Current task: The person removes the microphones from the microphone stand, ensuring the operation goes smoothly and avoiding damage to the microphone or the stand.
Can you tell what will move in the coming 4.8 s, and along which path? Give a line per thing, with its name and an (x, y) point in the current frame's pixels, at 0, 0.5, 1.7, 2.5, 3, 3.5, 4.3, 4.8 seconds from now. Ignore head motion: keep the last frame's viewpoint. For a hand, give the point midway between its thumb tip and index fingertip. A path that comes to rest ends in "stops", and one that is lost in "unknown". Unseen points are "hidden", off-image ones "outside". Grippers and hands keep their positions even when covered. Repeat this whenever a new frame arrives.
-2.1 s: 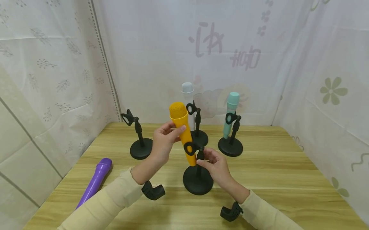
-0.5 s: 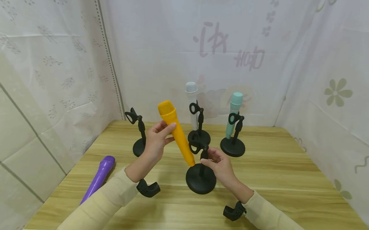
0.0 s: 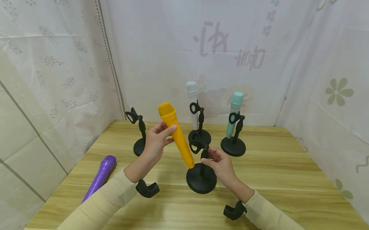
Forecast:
orange toy microphone: (178, 135) (176, 139) (163, 157) (152, 171) (147, 178) (141, 184) (131, 187) (128, 191)
black microphone stand: (202, 166) (203, 166) (202, 158) (195, 147) (192, 142) (188, 136) (180, 133) (176, 130)
left hand: (170, 124) (168, 127) (158, 141) (152, 153) (146, 158) (142, 164) (131, 168) (129, 172)
right hand: (199, 156) (199, 156) (198, 147) (192, 135) (189, 130) (184, 124) (173, 120) (170, 118)

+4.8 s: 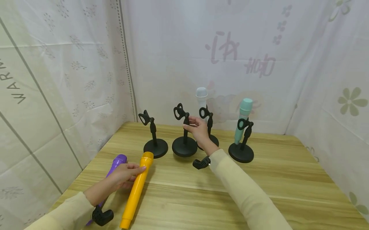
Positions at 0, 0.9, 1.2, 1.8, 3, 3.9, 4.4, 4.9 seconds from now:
black microphone stand: (186, 133) (179, 133) (178, 133) (176, 133) (176, 134) (182, 131) stops
left hand: (139, 170) (137, 174) (137, 174) (137, 175) (134, 176) (135, 174) (132, 171) (132, 166)

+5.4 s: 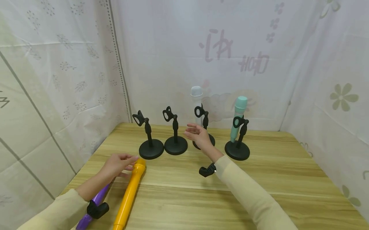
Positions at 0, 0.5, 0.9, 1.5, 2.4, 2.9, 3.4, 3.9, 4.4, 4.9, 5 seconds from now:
left hand: (132, 159) (147, 147) (161, 142) (179, 128) (188, 107) (190, 102) (192, 100) stops
right hand: (181, 129) (189, 130) (194, 132) (201, 131) (204, 122) (203, 118) (202, 116) stops

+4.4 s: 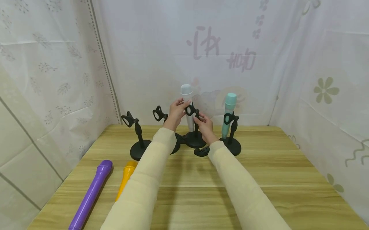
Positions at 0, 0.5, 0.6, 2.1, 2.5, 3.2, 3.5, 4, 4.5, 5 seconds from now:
white toy microphone: (189, 108) (189, 108) (189, 108) (191, 112) (191, 115) (193, 123) (195, 126) (195, 131) (194, 135) (194, 138)
black microphone stand: (197, 128) (196, 127) (196, 128) (198, 135) (199, 139) (201, 148) (203, 151) (204, 157) (203, 161) (203, 163)
left hand: (182, 98) (183, 98) (183, 98) (186, 102) (186, 106) (188, 114) (190, 117) (191, 122) (190, 127) (190, 129)
right hand: (191, 115) (192, 115) (192, 115) (194, 121) (195, 125) (198, 133) (199, 137) (200, 143) (199, 147) (199, 149)

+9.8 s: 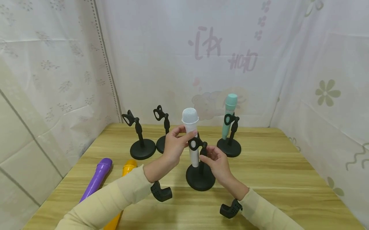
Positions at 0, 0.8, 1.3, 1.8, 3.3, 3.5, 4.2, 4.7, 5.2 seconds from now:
white toy microphone: (193, 137) (191, 134) (191, 132) (190, 131) (186, 129) (186, 129) (185, 128) stops
left hand: (189, 130) (188, 126) (186, 124) (185, 124) (180, 122) (180, 121) (178, 121) (178, 119) (178, 117)

